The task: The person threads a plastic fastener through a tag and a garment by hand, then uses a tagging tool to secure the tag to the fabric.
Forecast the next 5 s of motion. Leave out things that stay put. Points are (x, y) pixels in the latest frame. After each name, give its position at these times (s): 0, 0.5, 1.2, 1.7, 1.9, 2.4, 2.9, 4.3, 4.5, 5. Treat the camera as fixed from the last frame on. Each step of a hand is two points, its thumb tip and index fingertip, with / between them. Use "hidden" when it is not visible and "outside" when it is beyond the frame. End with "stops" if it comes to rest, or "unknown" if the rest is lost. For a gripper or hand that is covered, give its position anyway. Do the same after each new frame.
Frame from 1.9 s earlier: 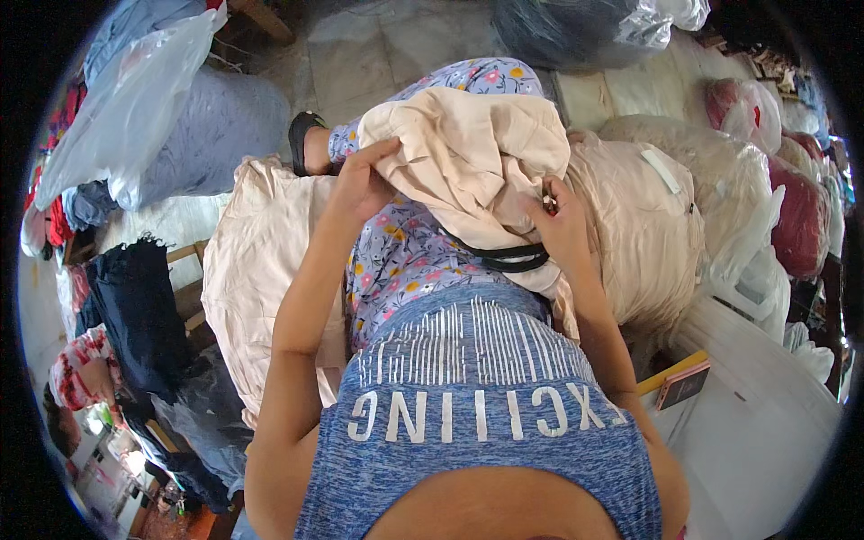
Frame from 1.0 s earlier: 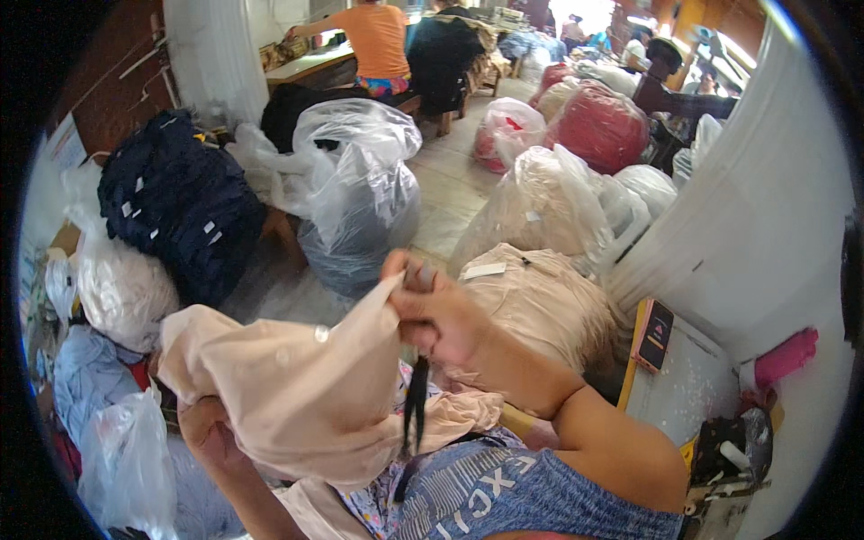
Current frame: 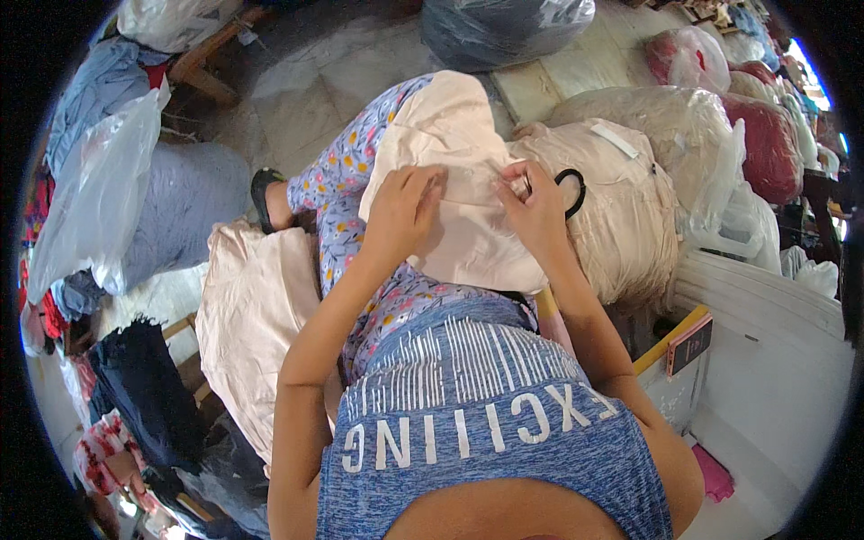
beige buttoned garment: (452, 182) (443, 168) (435, 195) (415, 231) (419, 220) (424, 221) (429, 203) (444, 191) (445, 197) (442, 198)
small metal snips with black strap: (524, 188) (514, 224) (497, 224) (448, 168) (476, 169) (488, 218) (480, 212) (501, 211) (480, 203) (474, 222)
left hand: (437, 197)/(440, 176) (482, 239)/(486, 209) (368, 212)/(387, 199) (434, 313)/(429, 254) (406, 237)/(408, 197) (413, 208)/(427, 193) (437, 221)/(408, 176) (458, 217)/(456, 213) (453, 218)/(458, 216) (453, 232)/(472, 221)
right hand: (499, 186)/(513, 177) (484, 229)/(487, 232) (469, 223)/(470, 187) (432, 181)/(411, 163) (436, 167)/(439, 151) (449, 230)/(451, 209) (450, 203)/(444, 199) (468, 213)/(476, 204) (476, 210)/(478, 189) (482, 230)/(476, 205)

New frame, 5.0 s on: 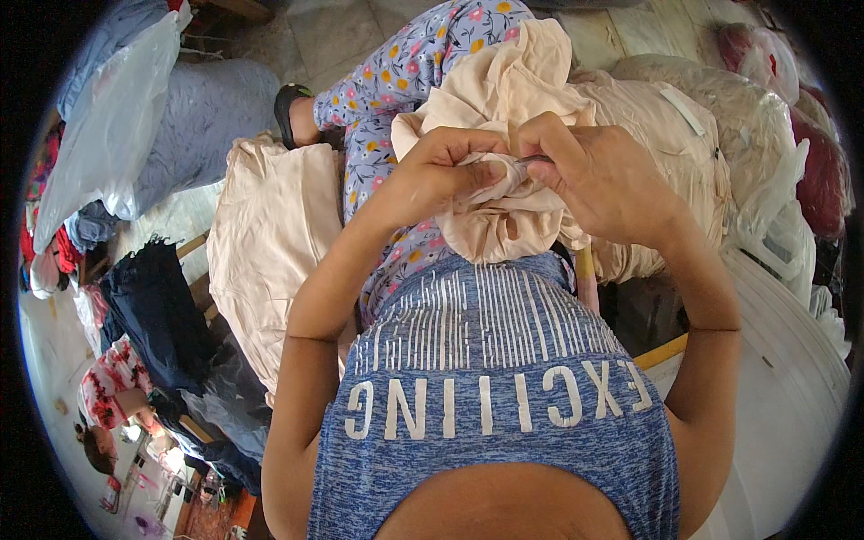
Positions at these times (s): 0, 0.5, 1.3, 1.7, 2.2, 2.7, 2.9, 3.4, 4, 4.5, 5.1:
small metal snips with black strap: (532, 163) (525, 175) (525, 173) (520, 187) (551, 154) (550, 171) (553, 175) (551, 188) (524, 201) (507, 178) (503, 177)
left hand: (505, 170)/(528, 162) (501, 184)/(532, 166) (494, 184)/(528, 162) (502, 196)/(530, 177) (494, 175)/(523, 157) (461, 152)/(478, 150) (466, 159)/(448, 162) (493, 163)/(473, 98) (459, 166)/(438, 82) (466, 158)/(424, 85) (480, 165)/(442, 89)
right hand: (540, 175)/(538, 144) (541, 186)/(524, 148) (531, 189)/(517, 151) (542, 200)/(489, 150) (535, 172)/(528, 134) (517, 175)/(523, 166) (516, 178)/(521, 172) (515, 182)/(518, 177) (482, 203)/(495, 190) (506, 190)/(512, 148) (498, 192)/(506, 158)

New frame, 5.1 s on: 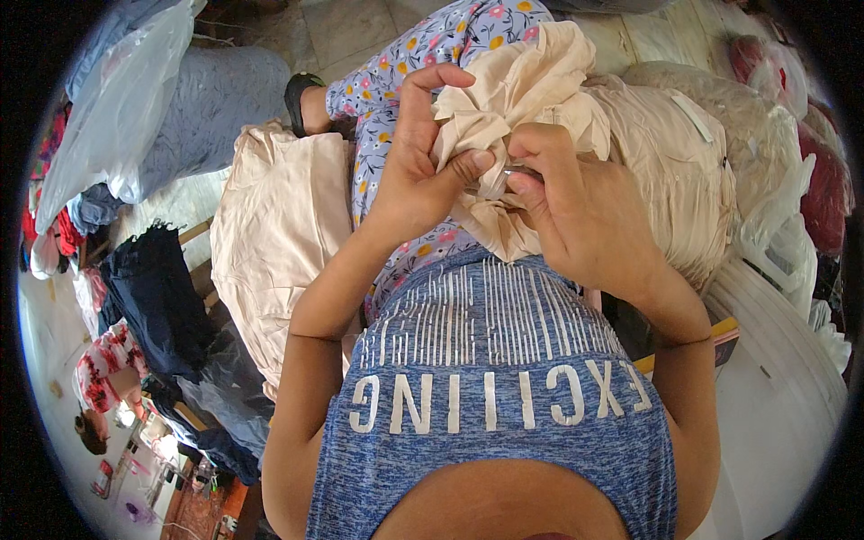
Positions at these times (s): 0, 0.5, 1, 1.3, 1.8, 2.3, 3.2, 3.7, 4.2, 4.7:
beige buttoned garment: (516, 115) (519, 114) (520, 114) (521, 113) (521, 115) (505, 122) stops
small metal snips with black strap: (521, 170) (527, 171) (527, 172) (518, 176) (546, 178) (559, 150) (569, 170) (552, 179) (542, 157) (523, 167)
left hand: (498, 158)/(464, 80) (498, 153)/(463, 77) (506, 159)/(462, 79) (505, 162)/(455, 79) (489, 150)/(448, 77) (482, 156)/(489, 134) (475, 158)/(493, 136) (486, 160)/(501, 141) (482, 151)/(497, 154) (485, 152)/(503, 145)
right hand: (515, 185)/(526, 152) (518, 181)/(527, 150) (522, 183)/(531, 155) (528, 182)/(525, 163) (509, 191)/(521, 140) (521, 150)/(523, 144) (523, 168)/(524, 157) (514, 171)/(522, 161) (534, 169)/(541, 127) (523, 176)/(532, 149)

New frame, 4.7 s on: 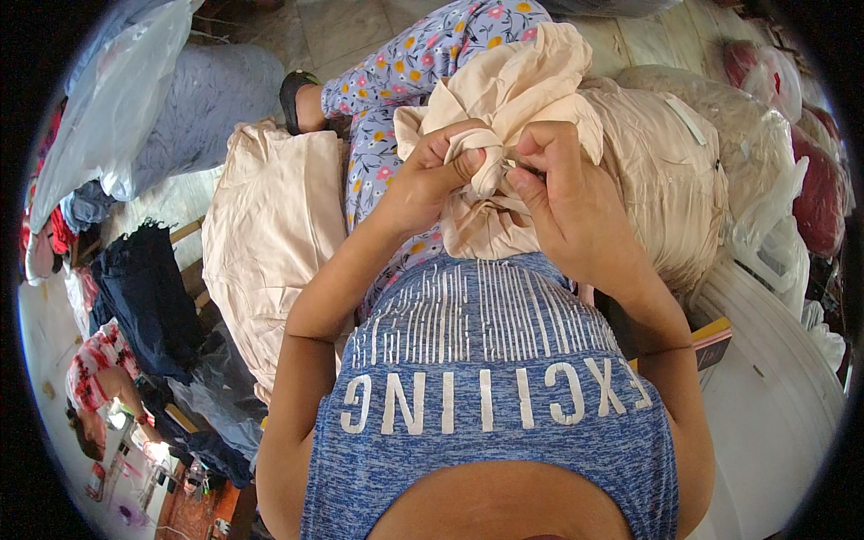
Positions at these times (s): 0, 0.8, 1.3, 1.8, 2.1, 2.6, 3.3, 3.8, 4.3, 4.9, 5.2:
small metal snips with black strap: (521, 165) (515, 167) (519, 165) (518, 163) (518, 167) (543, 140) (571, 171) (547, 209) (557, 190) (551, 168) (560, 168)
left hand: (482, 149)/(500, 144) (488, 154)/(501, 154) (482, 150)/(498, 139) (489, 154)/(501, 148) (491, 156)/(504, 147) (486, 165)/(497, 137) (505, 205)/(519, 227) (492, 176)/(500, 162) (507, 190)/(510, 189) (522, 167)/(517, 165) (507, 177)/(501, 176)
right hand: (521, 174)/(530, 146) (513, 176)/(520, 157) (517, 174)/(525, 144) (515, 171)/(523, 149) (515, 173)/(522, 156) (517, 158)/(519, 132) (545, 167)/(556, 156) (521, 212)/(532, 198) (534, 179)/(529, 167) (532, 159)/(531, 149) (549, 141)/(537, 144)

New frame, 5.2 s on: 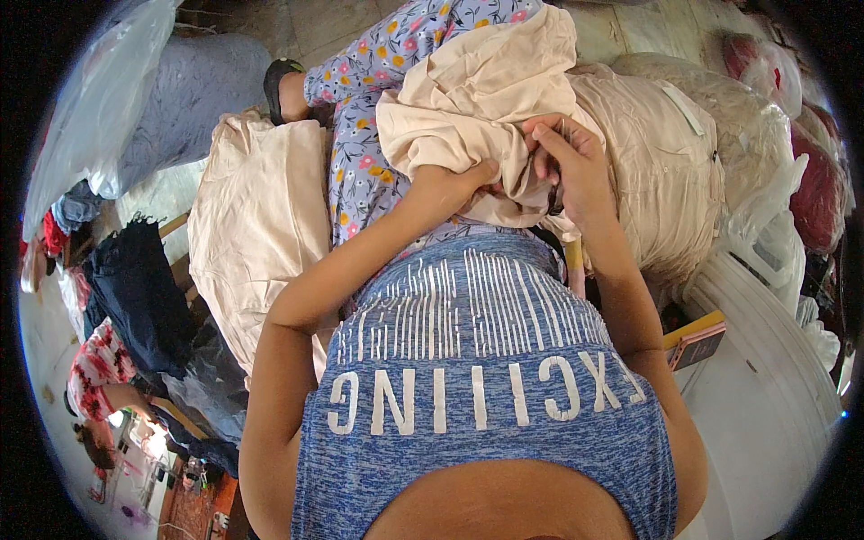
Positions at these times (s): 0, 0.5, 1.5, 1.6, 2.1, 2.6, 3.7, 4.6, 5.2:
small metal snips with black strap: (551, 157) (530, 149) (520, 155) (520, 149) (528, 143) (528, 138) (529, 131) stops
left hand: (495, 166)/(488, 164) (491, 169)/(483, 159) (478, 183)/(476, 150) (476, 182)/(474, 150) (497, 149)/(494, 134) (501, 146)/(497, 146) (511, 138)/(506, 142) (514, 142)/(506, 139) (515, 147)/(508, 143)
right hand: (539, 128)/(527, 132) (499, 147)/(502, 136) (498, 144)/(494, 135) (501, 141)/(497, 136) (498, 138)/(500, 136) (516, 133)/(516, 130) (523, 133)/(531, 125) stops

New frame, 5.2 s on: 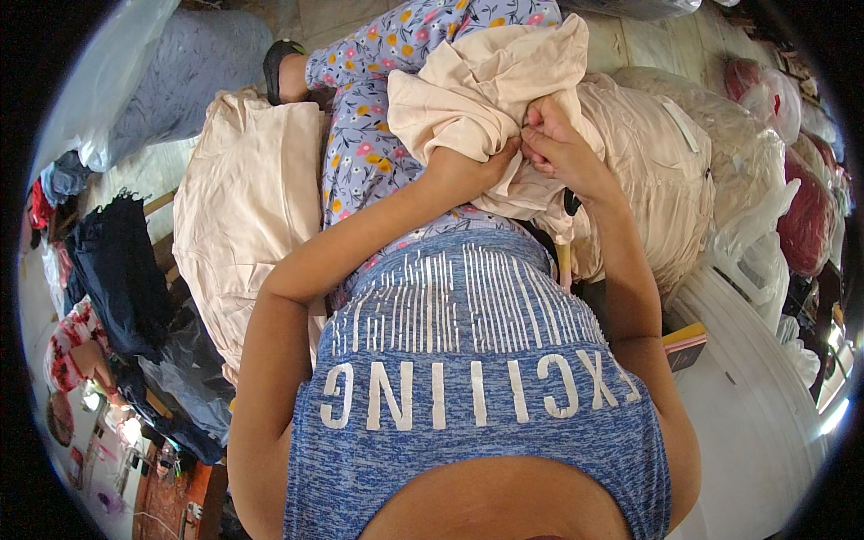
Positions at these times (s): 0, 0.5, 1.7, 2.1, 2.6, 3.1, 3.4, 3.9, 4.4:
beige buttoned garment: (489, 103) (487, 103) (506, 97) (519, 116) (522, 126) (526, 129) (524, 126) stops
small metal snips with black strap: (531, 131) (528, 130) hidden (670, 279) (635, 394) (623, 402) (649, 385) (663, 372) (628, 400)
left hand: (516, 147)/(510, 143) (510, 140)/(503, 130) (485, 154)/(479, 139) (474, 141)/(473, 134) (479, 142)/(476, 142) (479, 141)/(478, 148) (474, 143)/(482, 139) (483, 144)/(482, 132) (473, 145)/(473, 134)
right hand: (522, 131)/(530, 127) (525, 130)/(533, 128) (513, 125)/(524, 124) (712, 245)/(708, 241) (640, 389)/(637, 395) (639, 399)/(643, 411) (660, 384)/(668, 384) (666, 371)/(675, 363) (648, 396)/(649, 409)

